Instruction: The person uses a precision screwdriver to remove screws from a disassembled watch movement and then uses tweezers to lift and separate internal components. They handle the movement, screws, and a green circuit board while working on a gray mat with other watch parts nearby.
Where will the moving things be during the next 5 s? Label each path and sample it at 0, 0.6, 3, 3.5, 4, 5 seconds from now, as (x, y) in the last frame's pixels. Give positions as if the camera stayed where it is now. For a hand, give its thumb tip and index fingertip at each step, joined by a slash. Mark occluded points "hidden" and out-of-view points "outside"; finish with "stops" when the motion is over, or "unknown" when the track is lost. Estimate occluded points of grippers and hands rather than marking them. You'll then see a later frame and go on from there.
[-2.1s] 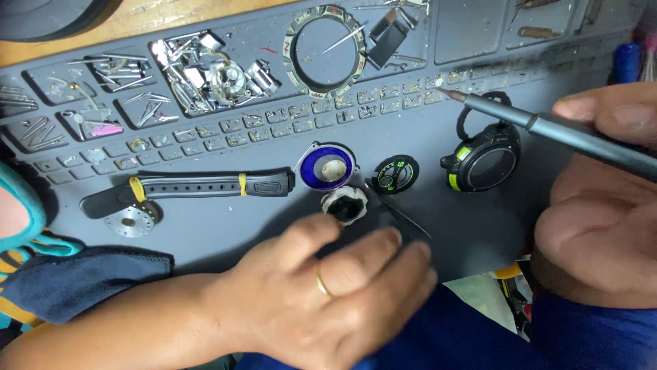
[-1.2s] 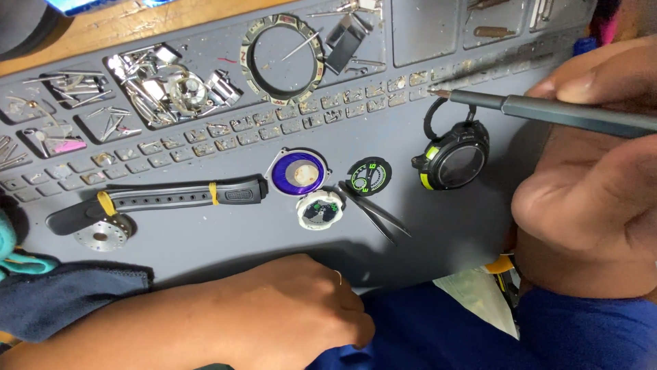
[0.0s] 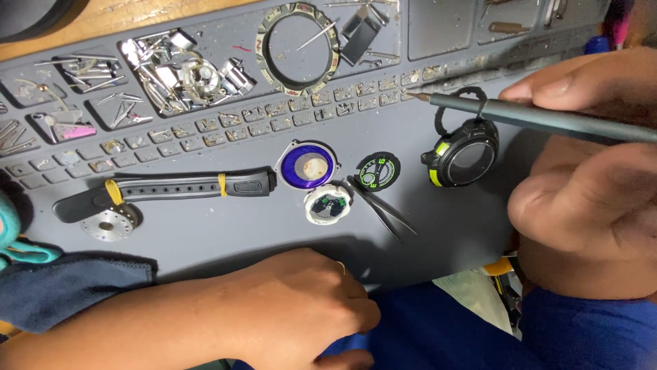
gray precision screwdriver: (539, 118) (528, 123) (474, 161) (453, 173) (433, 184) (326, 183)
left hand: (369, 365)/(340, 329) (366, 359)/(340, 326) (354, 357)/(348, 327) (350, 360)/(347, 325) (341, 361)/(348, 326) (345, 363)/(353, 326)
right hand: (632, 171)/(567, 115) (581, 159)/(549, 113) (512, 192)/(528, 196) unknown

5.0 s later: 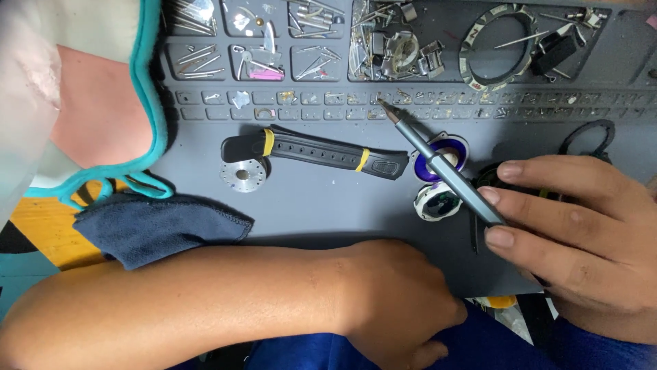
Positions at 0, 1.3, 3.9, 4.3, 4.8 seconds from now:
gray precision screwdriver: (457, 185) outside hidden hidden hidden
white round watch movement: (437, 202) (437, 202) (437, 202) (437, 202) (450, 195)
left hand: (442, 358)/(430, 326) (465, 362)/(438, 327) (607, 208)/(625, 137) (506, 238)/(548, 234) (461, 237)/(464, 202)
right hand: (503, 253)/(489, 232) outside unknown

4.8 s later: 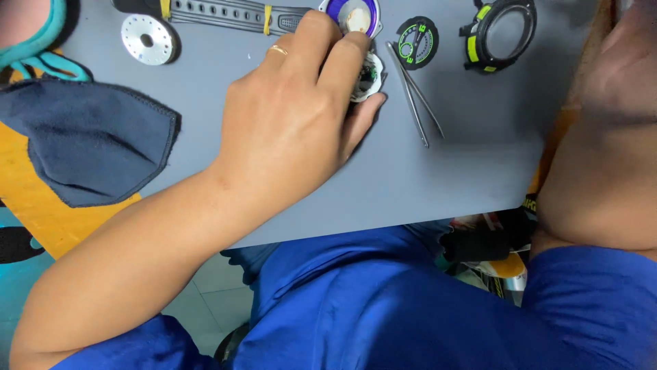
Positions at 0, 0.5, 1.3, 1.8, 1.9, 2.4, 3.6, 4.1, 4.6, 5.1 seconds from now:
gray precision screwdriver: hidden hidden (467, 129) (463, 126) (462, 126) (459, 115) (433, 159) (451, 138) (467, 115) (615, 71)
white round watch movement: (368, 77) (390, 92) (408, 105) (407, 117) (407, 120) (402, 118) (403, 152) (409, 149) (410, 129) (386, 86)
left hand: (374, 101)/(353, 40) (366, 105)/(414, 56) (388, 140)/(431, 63) (397, 156)/(436, 83) (398, 156)/(437, 89) (396, 158)/(433, 92) (399, 181)/(427, 137) (397, 192)/(424, 127) (399, 170)/(432, 102) (387, 106)/(419, 50)
right hand: (640, 40)/(623, 20) (649, 103)/(628, 28) (399, 140)/(434, 67) (386, 143)/(436, 88) (388, 142)/(436, 93) (383, 138)/(440, 98) (406, 159)/(430, 134) (397, 178)/(440, 127) (396, 170)/(439, 100) outside/(626, 45)

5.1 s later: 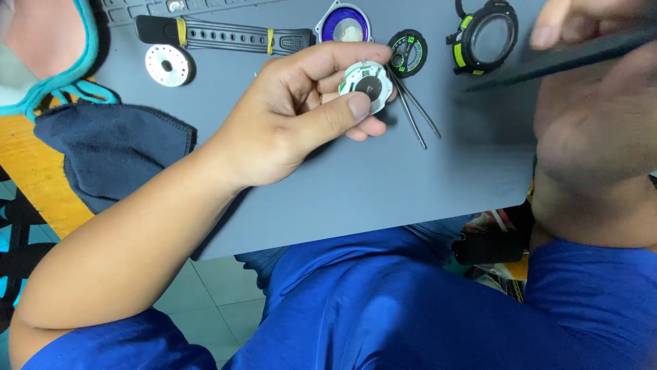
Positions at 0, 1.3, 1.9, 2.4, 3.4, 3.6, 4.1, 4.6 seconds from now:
gray precision screwdriver: (565, 60) (479, 143) (466, 115) (480, 99) (484, 95) (486, 99) (495, 80) (490, 96)
white round watch movement: (366, 87) (350, 78) (344, 65) (334, 78) (341, 86) (342, 82) (349, 75) (347, 73)
left hand: (360, 103)/(388, 53) (360, 90)/(363, 52) (355, 78)/(360, 36) (342, 91)/(353, 44) (350, 105)/(353, 51) (351, 99)/(357, 47) (354, 94)/(358, 39) (351, 85)/(361, 38)
right hand: (641, 49)/(575, 37) (469, 197)/(516, 150) (467, 152)/(488, 123) (520, 118)/(527, 83) (508, 109)/(530, 36) (494, 112)/(549, 76) (520, 109)/(537, 41) (494, 104)/(533, 95)

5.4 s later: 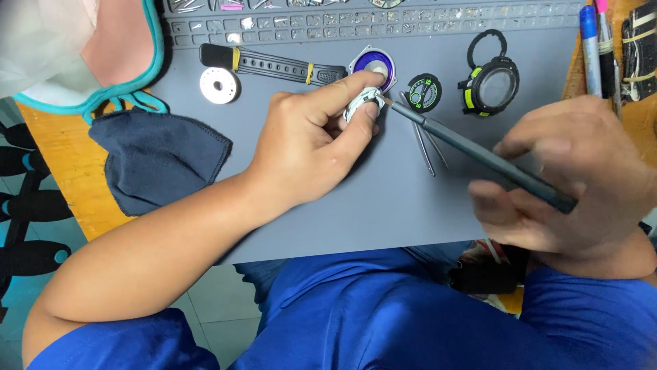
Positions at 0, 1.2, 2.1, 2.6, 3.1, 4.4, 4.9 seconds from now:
gray precision screwdriver: (480, 154) (487, 157) (490, 163) (492, 163) (487, 177) (461, 187) (459, 191)
white round watch movement: (364, 104) (369, 110) (372, 112) (371, 109) (387, 127) (405, 140) (399, 154)
left hand: (370, 110)/(383, 84) (375, 116)/(388, 95) (379, 118)/(390, 94) (378, 116)/(389, 91) (392, 133)/(401, 104) (402, 159)/(415, 127) (406, 178)/(411, 139)
right hand: (482, 182)/(532, 154) (460, 158)/(483, 144) (455, 154)/(471, 137) (459, 159)/(472, 140) (445, 135)/(443, 116) (422, 141)/(427, 139) (414, 147)/(422, 150)

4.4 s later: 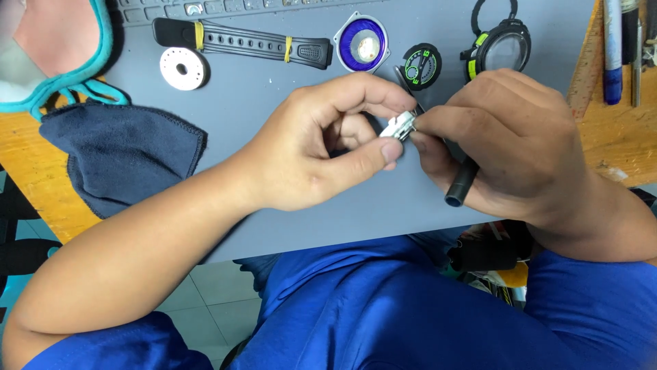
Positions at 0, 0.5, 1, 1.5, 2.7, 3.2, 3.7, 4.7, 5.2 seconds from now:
gray precision screwdriver: (464, 180) (462, 184) (458, 186) (461, 177) (475, 196) (476, 200) (471, 199) (509, 145) hidden
white round watch movement: (398, 127) (391, 144) (386, 138) (381, 128) hidden (388, 112) stops
small dark metal movement part: hidden hidden (398, 145) (406, 134) (406, 143) (408, 148) (407, 149) (399, 137) (407, 158)
left hand: (395, 150)/(409, 111) (400, 171)/(405, 126) (389, 163)/(403, 132) (395, 147)/(408, 112) (408, 159)/(421, 121) (411, 163)/(422, 130) (416, 166)/(422, 133) (410, 152)/(410, 123) (409, 167)/(415, 142)
right hand: (418, 127)/(424, 125) (409, 134)/(418, 138) (410, 133)/(420, 142) (417, 124)/(426, 130) (421, 138)/(426, 138) (419, 137)/(432, 144) (424, 139)/(437, 140) (468, 83)/(465, 97) unknown

